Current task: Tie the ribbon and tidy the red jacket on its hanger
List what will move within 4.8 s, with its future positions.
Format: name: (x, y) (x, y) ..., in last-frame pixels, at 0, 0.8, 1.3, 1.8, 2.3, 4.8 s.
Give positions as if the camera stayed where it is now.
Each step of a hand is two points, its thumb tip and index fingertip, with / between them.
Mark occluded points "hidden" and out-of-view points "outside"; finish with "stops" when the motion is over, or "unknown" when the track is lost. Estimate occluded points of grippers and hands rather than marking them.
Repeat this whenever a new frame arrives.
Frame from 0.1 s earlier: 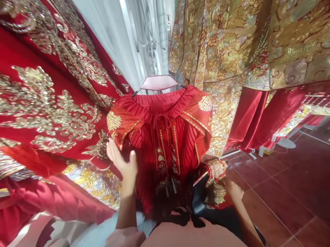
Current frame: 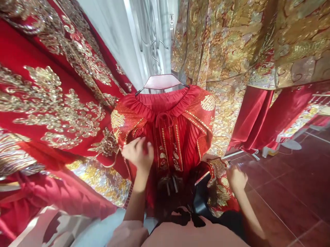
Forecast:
red pleated skirt with ribbon tie: (165, 137) (169, 144) (172, 145) (174, 146) (173, 150) (179, 155)
left hand: (149, 142)/(142, 135) (165, 161)/(162, 159) (166, 132)/(165, 130) (161, 136)/(164, 130) (162, 136)/(167, 136) (117, 114)/(116, 115)
right hand: (228, 167)/(225, 169) (169, 119)/(166, 113) (179, 123)/(179, 125) (205, 207)/(210, 199) (166, 135)/(165, 138) (217, 86)/(221, 91)

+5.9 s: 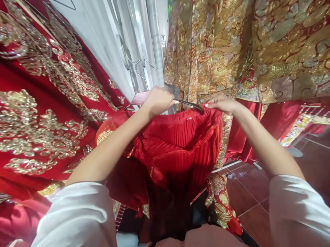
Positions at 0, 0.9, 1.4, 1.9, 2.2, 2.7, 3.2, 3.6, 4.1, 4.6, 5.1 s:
red pleated skirt with ribbon tie: (173, 154) (160, 160) (154, 166) (155, 161) (155, 164) (160, 153) (162, 153) (161, 152) (158, 148) (153, 158) (156, 155)
left hand: (176, 102)/(169, 102) (118, 118)/(111, 113) (113, 121)/(114, 123) unknown
right hand: (205, 105)/(206, 107) (196, 112)/(194, 105) (194, 107)/(190, 109) (170, 98)/(177, 106) (175, 108)/(174, 102) (167, 183)/(166, 190) (163, 184)/(163, 186) (159, 185)/(163, 190) (153, 157)/(155, 160) (158, 162)/(163, 172) (162, 192)/(163, 203)

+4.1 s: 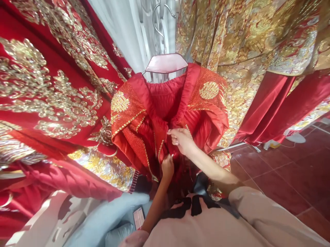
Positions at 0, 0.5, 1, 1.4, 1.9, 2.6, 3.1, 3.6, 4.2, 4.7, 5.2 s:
red pleated skirt with ribbon tie: (169, 125) (170, 132) (170, 131) (169, 127) (171, 131) (173, 130) (175, 132) (174, 137) (177, 138) stops
right hand: (169, 131)/(170, 134) (175, 135)/(179, 145) (176, 163)/(177, 171) (179, 161)/(178, 170) (182, 138)/(180, 138) (182, 131)/(180, 137) (225, 110)/(223, 114) (176, 112)/(173, 106) (176, 109)/(175, 113) (191, 107)/(189, 106) (176, 103)/(168, 105)

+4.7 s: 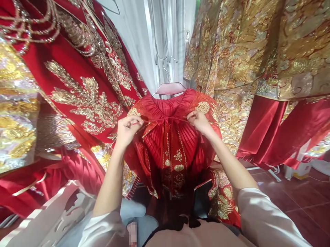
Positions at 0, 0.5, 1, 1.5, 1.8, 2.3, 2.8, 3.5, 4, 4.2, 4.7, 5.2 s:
red jacket with gold phoenix embroidery: (223, 196) (223, 196) (223, 196) (223, 196) (223, 196) (223, 196) (223, 196) (223, 196) (223, 196) (223, 196) (223, 196) (219, 191)
red pleated skirt with ribbon tie: (171, 144) (172, 145) (173, 140) (172, 138) (172, 138) (172, 139) (173, 138) (175, 138) (174, 142) (171, 142) (173, 141) (170, 129)
left hand: (142, 124)/(141, 126) (165, 115)/(162, 119) (174, 124)/(173, 126) (155, 120)/(154, 125) (158, 115)/(154, 123) (150, 97)/(150, 99) (148, 122)/(133, 117) (147, 118)/(145, 120) (143, 99)/(144, 105) (141, 98)/(141, 109) (148, 100)/(143, 104) (150, 119)/(147, 109)
right hand: (189, 120)/(187, 119) (174, 116)/(169, 117) (175, 121)/(170, 122) (185, 117)/(185, 117) (185, 117)/(186, 117) (210, 102)/(208, 97) (209, 128)/(217, 119) (204, 128)/(207, 129) (218, 98)/(220, 105) (205, 93)/(203, 93) (201, 91)/(202, 101) (215, 171)/(219, 171)

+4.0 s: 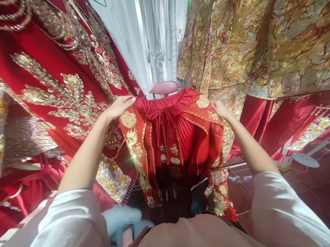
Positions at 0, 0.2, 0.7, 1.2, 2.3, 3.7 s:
red jacket with gold phoenix embroidery: (219, 193) (219, 193) (219, 193) (215, 189) (222, 187) hidden
red pleated skirt with ribbon tie: (170, 144) (167, 145) (169, 143) (166, 131) stops
pink hanger with metal hook: (164, 88) (164, 88) (164, 88) (164, 88) (164, 88) (171, 89)
left hand: (136, 100)/(137, 107) (133, 100)/(134, 111) (142, 101)/(136, 105) (144, 121)/(141, 111) (172, 159)/(176, 157) unknown
right hand: (212, 98)/(214, 105) (199, 94)/(197, 94) (196, 92)/(196, 102) (211, 170)/(215, 170) (244, 159)/(234, 157) (143, 96)/(141, 97)

